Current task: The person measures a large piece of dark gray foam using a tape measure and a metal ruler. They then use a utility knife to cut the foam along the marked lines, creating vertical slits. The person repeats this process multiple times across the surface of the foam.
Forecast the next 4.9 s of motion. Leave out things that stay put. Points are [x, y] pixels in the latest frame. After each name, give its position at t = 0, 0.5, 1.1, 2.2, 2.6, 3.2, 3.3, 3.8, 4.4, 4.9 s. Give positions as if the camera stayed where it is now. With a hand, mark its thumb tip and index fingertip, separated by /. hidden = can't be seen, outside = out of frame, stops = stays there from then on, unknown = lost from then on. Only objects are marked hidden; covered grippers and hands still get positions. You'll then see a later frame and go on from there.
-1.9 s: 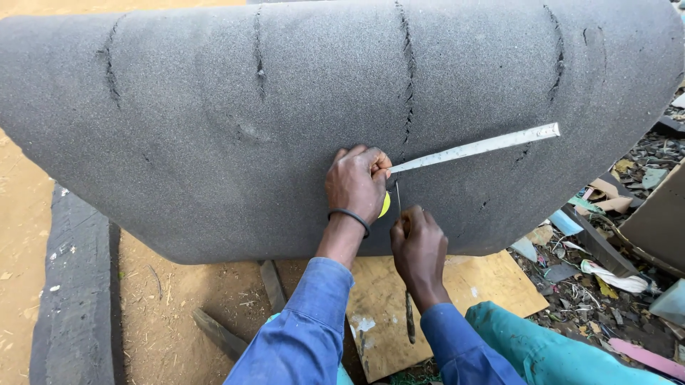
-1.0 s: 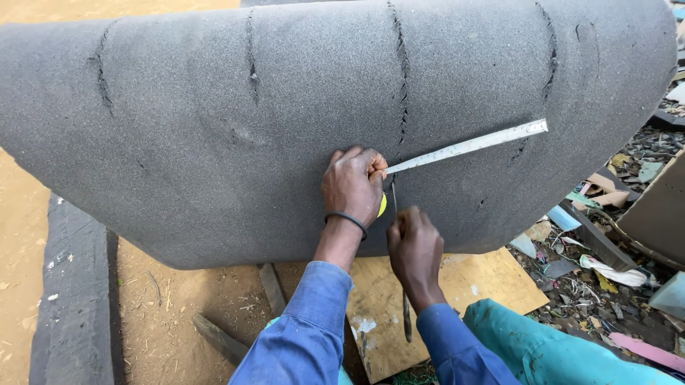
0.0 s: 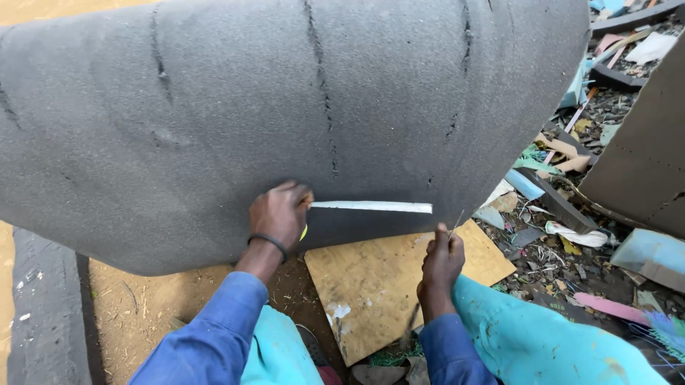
yellow tape measure with extended blade: [359, 205] [361, 217] [383, 198] [378, 193] [377, 194] [379, 194] [381, 194] [381, 192] [381, 191] [379, 173]
long thin metal knife: [433, 273] [437, 255] [436, 238] [430, 229] [431, 227] [434, 235] [434, 248] [368, 269] [358, 268] [363, 273]
left hand: [305, 204]/[307, 208] [318, 218]/[317, 216] [334, 208]/[328, 210] [335, 202]/[326, 210] [336, 203]/[327, 211] [338, 201]/[329, 208] [339, 203]/[330, 209] [339, 198]/[332, 205] [339, 201]/[330, 207] [331, 189]/[320, 196]
right hand: [442, 228]/[437, 240] [423, 209]/[425, 205] [436, 195]/[445, 196] [425, 185]/[435, 189] [425, 185]/[436, 190] [428, 187]/[437, 194] [448, 190]/[444, 204] [362, 246]/[363, 251] [351, 233]/[353, 230] [352, 240]/[355, 240]

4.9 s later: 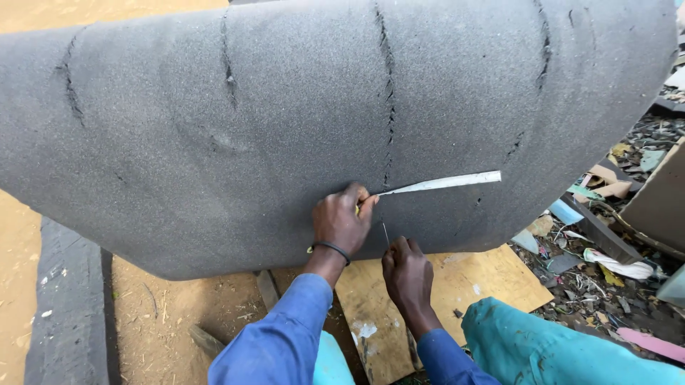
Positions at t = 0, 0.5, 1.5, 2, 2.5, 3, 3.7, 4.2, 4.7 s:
yellow tape measure with extended blade: [428, 185] [426, 189] [428, 186] [408, 233] [439, 313] [441, 305] [405, 252] [410, 238] [407, 240]
long thin metal knife: [400, 289] [397, 300] [401, 295] [466, 292] [509, 342] [503, 353] [469, 299] [463, 277] [461, 272]
left hand: [375, 199]/[363, 206] [374, 199]/[363, 205] [377, 192]/[363, 205] [365, 235]/[353, 242] [393, 320]/[399, 314] [382, 315]/[390, 308] [360, 259]/[363, 258] [372, 245]/[372, 244] [370, 247]/[365, 246]
right hand: [389, 254]/[393, 254] [385, 262]/[390, 260] [392, 267]/[393, 267] [484, 255]/[483, 260] [508, 289]/[499, 309] [500, 299]/[514, 295] [467, 259]/[467, 247] [457, 236]/[459, 233] [454, 235]/[462, 236]

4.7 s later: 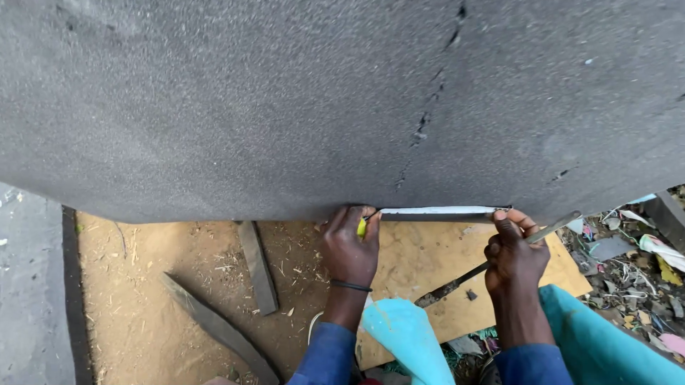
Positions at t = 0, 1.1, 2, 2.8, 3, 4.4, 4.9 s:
yellow tape measure with extended blade: [431, 211] [433, 210] [448, 198] [448, 150] [450, 151] outside outside
long thin metal knife: [497, 261] [408, 272] [396, 272] [394, 251] [390, 256] [437, 233] [428, 242]
left hand: [379, 216]/[372, 214] [377, 209]/[374, 213] [375, 203]/[373, 200] [362, 189]/[359, 194] [361, 187]/[357, 194] [298, 49]/[281, 67] [319, 45]/[302, 40]
right hand: [497, 211]/[508, 213] [400, 247]/[398, 251] [388, 248]/[392, 251] [397, 218]/[401, 226] [389, 226]/[395, 236] [437, 138]/[442, 138] [431, 147]/[446, 143]

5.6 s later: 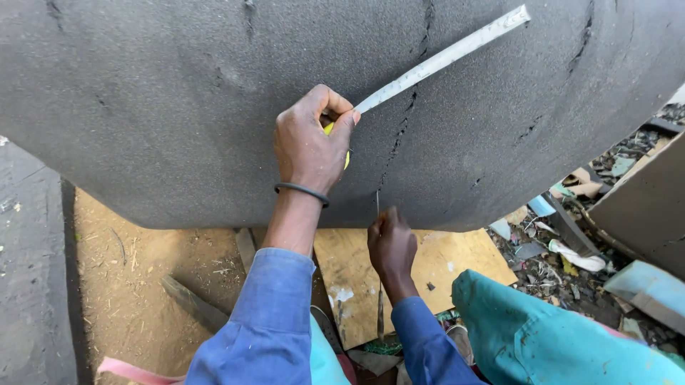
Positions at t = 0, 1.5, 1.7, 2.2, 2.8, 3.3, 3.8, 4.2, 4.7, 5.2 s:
yellow tape measure with extended blade: [420, 73] [361, 216] [377, 218] [402, 225] [468, 86] [519, 58] [509, 76] [511, 79] [507, 89] [511, 98]
long thin metal knife: [380, 267] outside outside outside [595, 178] [553, 176] [541, 188] [487, 236] [462, 244] [458, 238]
left hand: [354, 114]/[350, 113] [323, 281]/[316, 283] [327, 281]/[322, 282] [345, 280]/[339, 276] [409, 142]/[411, 139] [445, 75]/[452, 73] [437, 87]/[439, 88] [434, 91]/[438, 94] [433, 104]/[435, 106] [436, 111]/[436, 112]
right hand: [377, 225]/[380, 225] [519, 384]/[522, 379] outside outside [583, 151]/[576, 138] [555, 110]/[556, 111] [532, 146]/[537, 149] [484, 198]/[487, 201] [461, 216]/[466, 219] [459, 216]/[463, 220]

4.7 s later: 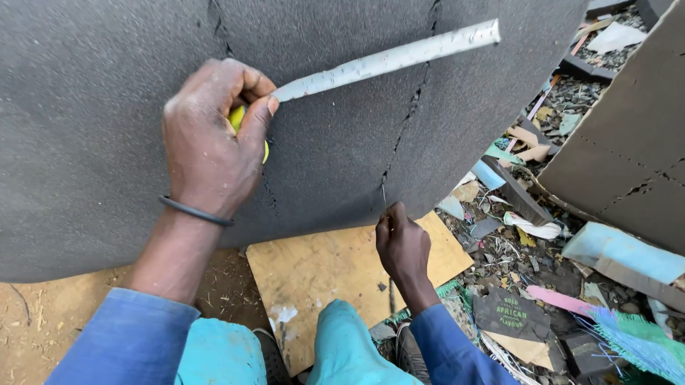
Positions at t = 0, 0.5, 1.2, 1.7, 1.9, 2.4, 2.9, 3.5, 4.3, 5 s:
yellow tape measure with extended blade: [359, 70] [364, 80] [334, 95] [324, 99] [318, 97] [366, 96] [367, 250] [388, 231] [389, 227] [395, 227]
long thin metal knife: [389, 251] [386, 244] [380, 257] [374, 250] [381, 273] [391, 277] [442, 294] [437, 258] [434, 254] [392, 278]
left hand: [268, 103]/[266, 105] [272, 112]/[268, 113] [276, 117]/[272, 122] [277, 118]/[276, 124] [275, 117]/[276, 121] [274, 124]/[274, 127] [324, 254]/[326, 253] [357, 237]/[358, 238] [360, 237]/[358, 235] [366, 239]/[365, 237]
right hand: [384, 220]/[390, 222] [383, 219]/[388, 223] [378, 233]/[383, 236] [373, 231]/[379, 235] [373, 257]/[377, 256] [381, 263]/[384, 264] [442, 270]/[439, 272] [426, 225]/[433, 220] [424, 220]/[430, 217] [383, 257]/[377, 266]

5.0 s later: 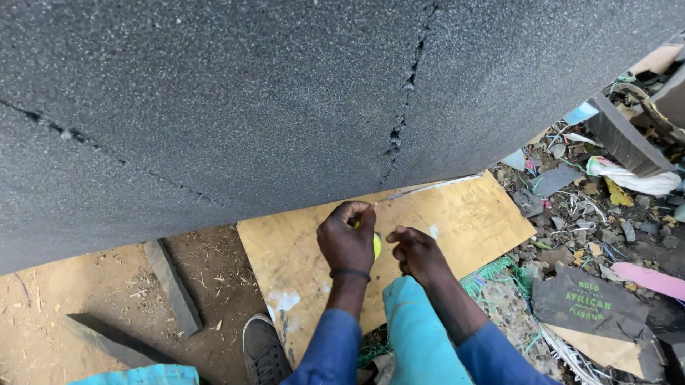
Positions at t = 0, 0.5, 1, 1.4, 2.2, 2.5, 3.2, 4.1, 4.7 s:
yellow tape measure with extended blade: [412, 191] [434, 223] [415, 269] [423, 280] [447, 291] [455, 290] [442, 291] [424, 267] [414, 234]
long thin metal knife: [410, 257] [392, 248] [406, 253] [397, 253] [385, 234] [383, 234] [391, 246] [393, 238] [470, 279]
left hand: [370, 209]/[369, 207] [375, 241]/[377, 241] [353, 280]/[353, 281] [358, 289]/[360, 289] [362, 290]/[362, 286] [357, 287]/[358, 284] [363, 290]/[364, 289] [361, 280]/[360, 278] [335, 257]/[329, 263]
right hand: [398, 229]/[389, 241] [384, 216]/[375, 232] [397, 229]/[391, 232] [388, 227]/[394, 230] [384, 199]/[393, 203] [378, 197]/[389, 202] [382, 224]/[392, 227] [386, 223]/[393, 219] [449, 242]/[454, 246]

